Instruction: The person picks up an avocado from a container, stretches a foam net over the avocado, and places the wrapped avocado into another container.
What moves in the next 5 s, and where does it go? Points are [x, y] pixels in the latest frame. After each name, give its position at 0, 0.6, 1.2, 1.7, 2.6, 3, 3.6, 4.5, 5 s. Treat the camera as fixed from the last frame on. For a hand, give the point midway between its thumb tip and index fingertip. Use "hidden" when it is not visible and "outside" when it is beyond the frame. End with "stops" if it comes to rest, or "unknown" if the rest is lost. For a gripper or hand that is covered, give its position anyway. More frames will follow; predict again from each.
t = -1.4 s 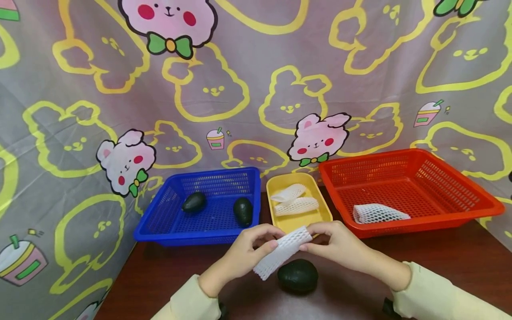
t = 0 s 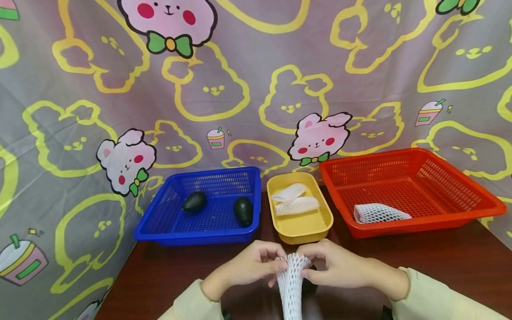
white foam net sleeve: [291, 286] [283, 276] [282, 275] [291, 279] [288, 280] [284, 285] [284, 284] [279, 281] [280, 269]
left hand: [287, 268] [268, 250] [276, 248] [280, 263] [269, 264] [274, 269] [264, 268] [280, 247] [281, 243]
right hand: [298, 274] [306, 267] [300, 272] [297, 271] [307, 271] [298, 279] [300, 279] [294, 271] [298, 260]

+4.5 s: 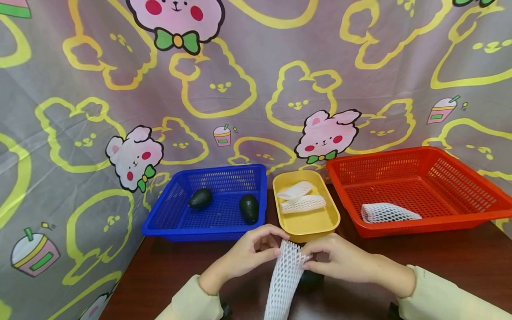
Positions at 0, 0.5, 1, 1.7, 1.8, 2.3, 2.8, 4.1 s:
white foam net sleeve: [285, 279] [285, 267] [281, 261] [276, 253] [274, 252] [269, 258] [263, 269] [271, 272]
left hand: [285, 245] [287, 241] [294, 250] [285, 249] [283, 248] [277, 256] [270, 270] [276, 275]
right hand: [300, 270] [304, 259] [300, 257] [305, 251] [307, 248] [313, 256] [308, 268] [308, 275]

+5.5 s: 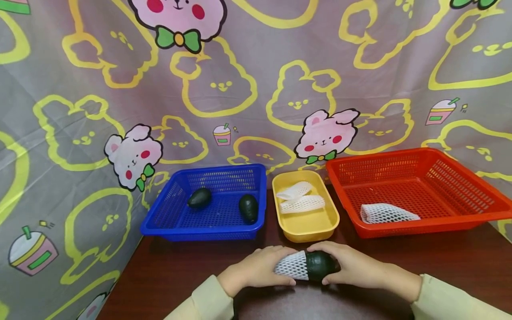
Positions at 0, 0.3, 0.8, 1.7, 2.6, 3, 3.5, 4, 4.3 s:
white foam net sleeve: [291, 266] [295, 267] [288, 265] [301, 268] [310, 269] [301, 270] [301, 271] [303, 266] [306, 267]
dark green avocado: [316, 266] [316, 268] [316, 268] [312, 270] [312, 269] [307, 270] stops
left hand: [298, 269] [301, 269] [291, 268] [307, 270] [313, 272] [299, 271] [298, 273] [302, 269] [305, 270]

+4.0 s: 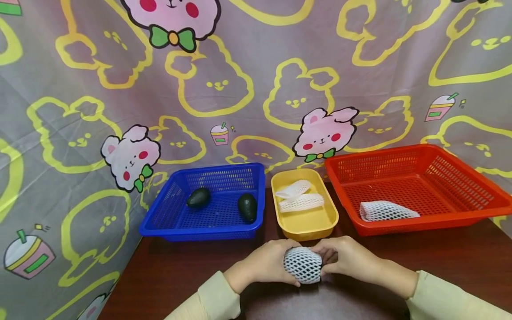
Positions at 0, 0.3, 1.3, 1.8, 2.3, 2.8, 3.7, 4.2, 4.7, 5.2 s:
left hand: [301, 268] [304, 269] [293, 268] [287, 269] [294, 268] [291, 267] [293, 266] [293, 266] [292, 264] [284, 262]

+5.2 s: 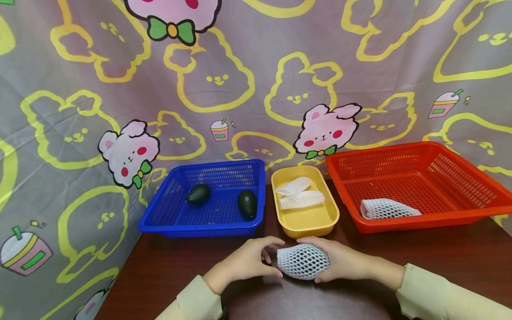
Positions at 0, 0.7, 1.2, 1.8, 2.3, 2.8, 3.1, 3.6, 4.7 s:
white foam net sleeve: [303, 261] [306, 254] [308, 252] [312, 249] [321, 251] [334, 239] [347, 230] [377, 209] [424, 184]
dark green avocado: [306, 261] [308, 254] [310, 252] [313, 248] [323, 251] [334, 239] [348, 230] [378, 209] [423, 184]
left hand: [284, 260] [271, 256] [269, 256] [264, 246] [256, 232] [244, 215] [238, 214] [238, 208] [242, 199]
right hand: [306, 262] [309, 254] [310, 248] [315, 244] [327, 245] [340, 234] [352, 225] [382, 205] [427, 181]

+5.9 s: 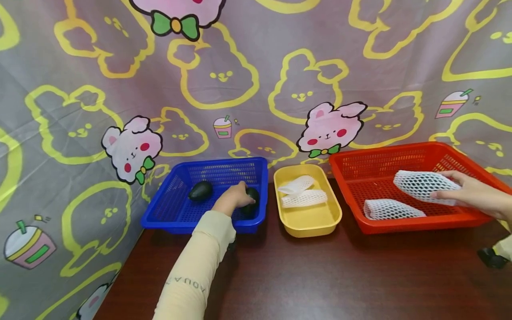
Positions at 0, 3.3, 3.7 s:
white foam net sleeve: [427, 187] hidden [426, 201]
dark green avocado: [426, 187] hidden [425, 201]
dark green avocado: [250, 201] [223, 201] [221, 198]
left hand: [250, 194] [228, 203] [225, 199]

